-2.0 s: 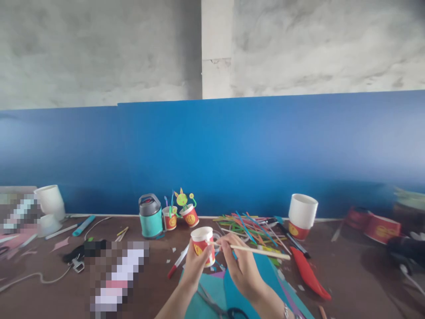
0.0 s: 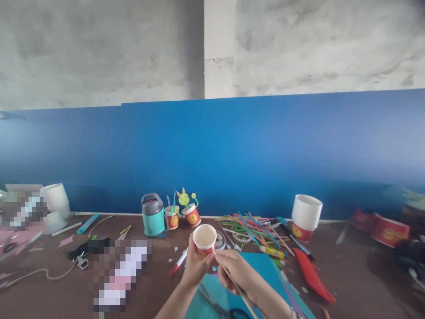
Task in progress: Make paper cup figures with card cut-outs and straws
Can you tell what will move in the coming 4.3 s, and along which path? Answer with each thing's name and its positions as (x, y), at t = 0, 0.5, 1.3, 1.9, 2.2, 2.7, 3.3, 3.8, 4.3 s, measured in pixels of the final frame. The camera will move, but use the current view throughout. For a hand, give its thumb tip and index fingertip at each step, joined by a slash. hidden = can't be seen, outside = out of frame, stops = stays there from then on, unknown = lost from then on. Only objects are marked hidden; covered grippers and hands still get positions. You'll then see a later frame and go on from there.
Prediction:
red and white paper cup: (205, 240) (205, 241) (204, 241) (204, 241) (205, 241) (206, 241) (206, 241) (206, 241) (196, 237)
long wooden stick: (236, 285) (236, 290) (230, 284) (230, 285) (230, 287) (242, 297) (217, 259) (218, 256) hidden
left hand: (217, 251)/(206, 231) (216, 251)/(205, 230) (215, 248)/(203, 229) (216, 249)/(206, 231) (217, 250)/(208, 231) (213, 251)/(206, 232) (213, 250)/(207, 232) (212, 249)/(204, 231) (206, 240)/(197, 231)
right hand: (213, 250)/(207, 261) (213, 253)/(205, 261) (216, 257)/(206, 258) (217, 258)/(205, 258) (216, 258)/(208, 259) (214, 256)/(215, 264) (214, 256)/(217, 267) (219, 261)/(220, 273) unknown

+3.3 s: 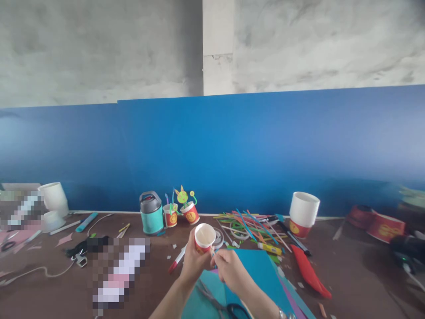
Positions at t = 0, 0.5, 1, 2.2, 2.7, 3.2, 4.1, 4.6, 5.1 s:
red and white paper cup: (205, 238) (205, 239) (195, 234) (213, 246) (214, 247) (217, 252) (201, 239) (206, 240) (212, 242)
long wooden stick: (215, 256) (216, 253) hidden (265, 253) (265, 253) (265, 253) (262, 250) (245, 235) (248, 270)
black-handled scissors: (222, 307) (222, 307) (222, 307) (221, 255) (221, 254) (223, 258) (229, 287) stops
left hand: (211, 248)/(205, 230) (210, 246)/(203, 228) (205, 238)/(195, 229) (222, 260)/(211, 234) (223, 259)/(214, 236) (224, 261)/(220, 240) (210, 241)/(198, 231) (214, 245)/(202, 231) (216, 252)/(206, 234)

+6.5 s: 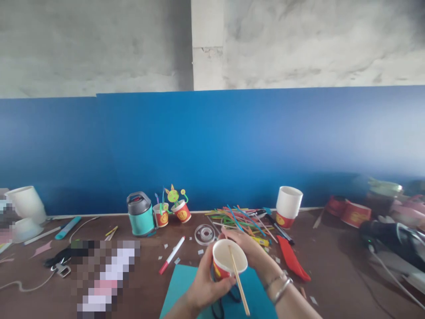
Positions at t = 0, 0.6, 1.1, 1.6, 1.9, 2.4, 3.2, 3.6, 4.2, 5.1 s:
red and white paper cup: (228, 261) (208, 246) (207, 246) (210, 253) (211, 253) (211, 253) (211, 254) (211, 252) (206, 243) (208, 239)
long wooden stick: (233, 261) (251, 218) (230, 222) (228, 231) (229, 232) (230, 233) (230, 232) (229, 231) (227, 228) (231, 223)
left hand: (234, 277)/(224, 243) (213, 249)/(214, 243) (201, 239)/(215, 245) (203, 240)/(219, 254) (204, 242)/(220, 256) (203, 241)/(219, 257) (205, 242)/(220, 258) (204, 241)/(218, 254) (206, 247)/(211, 237) (216, 251)/(207, 229)

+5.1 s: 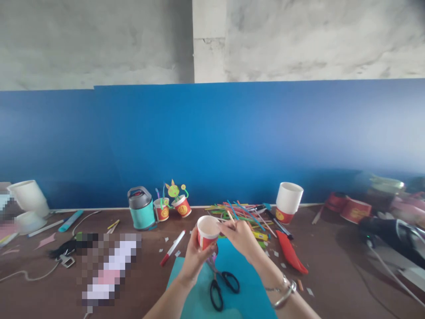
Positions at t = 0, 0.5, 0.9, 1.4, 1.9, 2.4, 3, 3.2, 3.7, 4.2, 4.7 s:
red and white paper cup: (208, 233) (212, 236) (212, 237) (214, 238) (213, 238) (212, 239) (219, 247) (218, 246) (223, 246) (222, 245) (191, 222)
long wooden stick: (231, 218) (229, 221) (229, 222) (230, 220) (226, 225) (226, 222) (264, 244) (262, 245) (283, 246) (259, 248) hidden
left hand: (216, 245)/(207, 223) (218, 250)/(204, 226) (217, 250)/(205, 226) (219, 249)/(208, 226) (219, 250)/(209, 227) (218, 248)/(207, 227) (223, 262)/(218, 231) (224, 261)/(219, 232) (226, 257)/(219, 234) (222, 255)/(219, 235) (188, 225)/(194, 222)
right hand: (219, 224)/(226, 238) (222, 231)/(219, 231) (221, 230)/(221, 236) (222, 228)/(220, 230) (223, 230)/(221, 232) (224, 227)/(223, 221) (226, 242)/(220, 250) (223, 241)/(215, 248) (239, 241)/(226, 247) (245, 250)/(236, 249) (235, 244)/(226, 240)

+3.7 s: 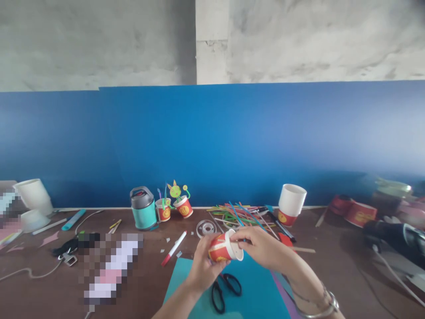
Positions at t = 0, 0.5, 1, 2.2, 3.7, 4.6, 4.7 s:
red and white paper cup: (224, 247) (224, 247) (193, 223) (189, 229) (182, 226) (204, 236) (203, 236)
long wooden stick: (287, 248) (262, 250) hidden (268, 288) (268, 288) (239, 280) (241, 259)
black-handled scissors: (220, 280) (220, 280) (220, 280) (201, 253) (209, 264) (209, 279) (209, 279)
left hand: (227, 258)/(221, 236) (224, 256)/(221, 237) (190, 225)/(196, 223) (186, 224)/(198, 228) (190, 224)/(189, 222) (205, 239)/(194, 224) (205, 239)/(194, 223)
right hand: (241, 243)/(228, 249) (247, 252)/(238, 251) (236, 246)/(228, 242) (211, 262)/(200, 239) (217, 265)/(202, 247) (219, 256)/(217, 250) (217, 247)/(218, 242)

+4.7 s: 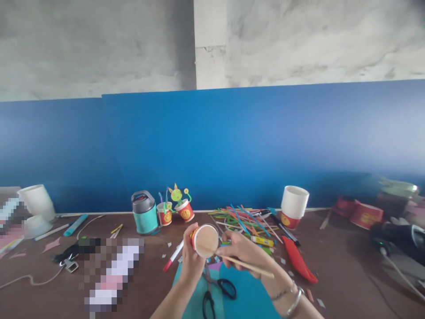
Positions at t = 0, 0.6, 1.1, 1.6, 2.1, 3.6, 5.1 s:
red and white paper cup: (205, 240) (203, 238) (205, 241) (205, 241) (209, 243) hidden (203, 230)
long wooden stick: (244, 264) (233, 240) (235, 243) (234, 241) (223, 254) (222, 224) (230, 271)
left hand: (207, 244)/(196, 227) (210, 244)/(194, 229) (213, 246)/(197, 231) (211, 245)/(197, 229) (213, 248)/(205, 233) unknown
right hand: (219, 251)/(219, 246) (219, 231)/(213, 242) (218, 233)/(215, 246) (218, 233)/(216, 246) (211, 246)/(208, 249) (235, 235)/(237, 247) (211, 238)/(215, 254)

